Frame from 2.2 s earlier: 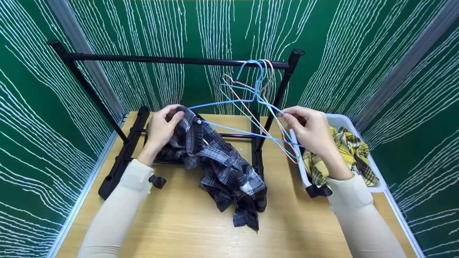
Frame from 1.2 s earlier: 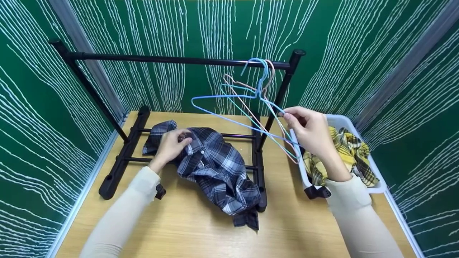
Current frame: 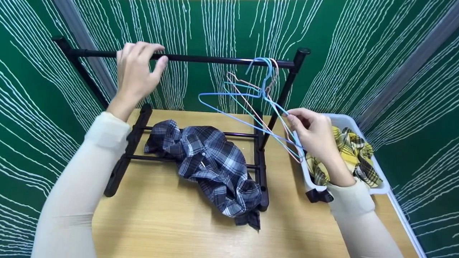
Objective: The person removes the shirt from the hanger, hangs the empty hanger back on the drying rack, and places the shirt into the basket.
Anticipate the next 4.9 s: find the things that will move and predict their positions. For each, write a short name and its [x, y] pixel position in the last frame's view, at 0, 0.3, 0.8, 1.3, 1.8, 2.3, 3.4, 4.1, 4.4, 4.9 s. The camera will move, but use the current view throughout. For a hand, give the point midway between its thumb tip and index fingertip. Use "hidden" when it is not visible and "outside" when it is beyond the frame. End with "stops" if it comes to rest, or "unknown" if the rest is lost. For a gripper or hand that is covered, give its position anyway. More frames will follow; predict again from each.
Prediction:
blue wire hanger: [256, 111] [256, 112] [255, 110] [254, 101] [251, 98] [251, 100] [257, 106] stops
left hand: [174, 51] [176, 49] [175, 56] [174, 58] [174, 58] [173, 58] [173, 57] [174, 57] [177, 55] [178, 94]
right hand: [295, 115] [295, 115] [290, 114] [286, 106] [277, 103] [277, 110] [292, 112] [284, 125] [275, 137] [268, 154]

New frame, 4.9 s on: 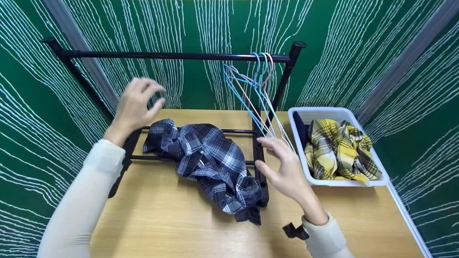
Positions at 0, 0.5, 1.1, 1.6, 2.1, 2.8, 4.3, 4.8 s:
dark plaid shirt: [211, 161] [211, 161] [211, 164] [211, 166] [214, 168] [220, 163] [294, 165] [328, 151]
left hand: [173, 92] [184, 121] [189, 136] [197, 144] [205, 148] [211, 148] [274, 162] [308, 152]
right hand: [266, 150] [257, 164] [244, 184] [239, 190] [243, 185] [252, 175] [322, 160] [366, 144]

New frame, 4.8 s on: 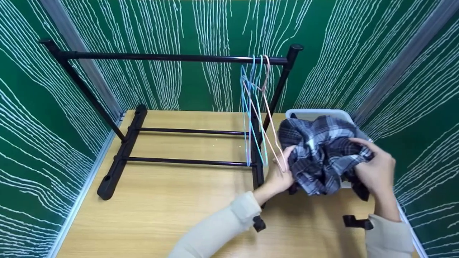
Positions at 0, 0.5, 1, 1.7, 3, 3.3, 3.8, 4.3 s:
dark plaid shirt: [325, 153] [349, 132] [340, 128] [330, 127] [321, 135] stops
left hand: [305, 154] [330, 138] [327, 136] [328, 141] [327, 156] stops
right hand: [363, 146] [392, 120] [380, 118] [344, 123] [341, 143] stops

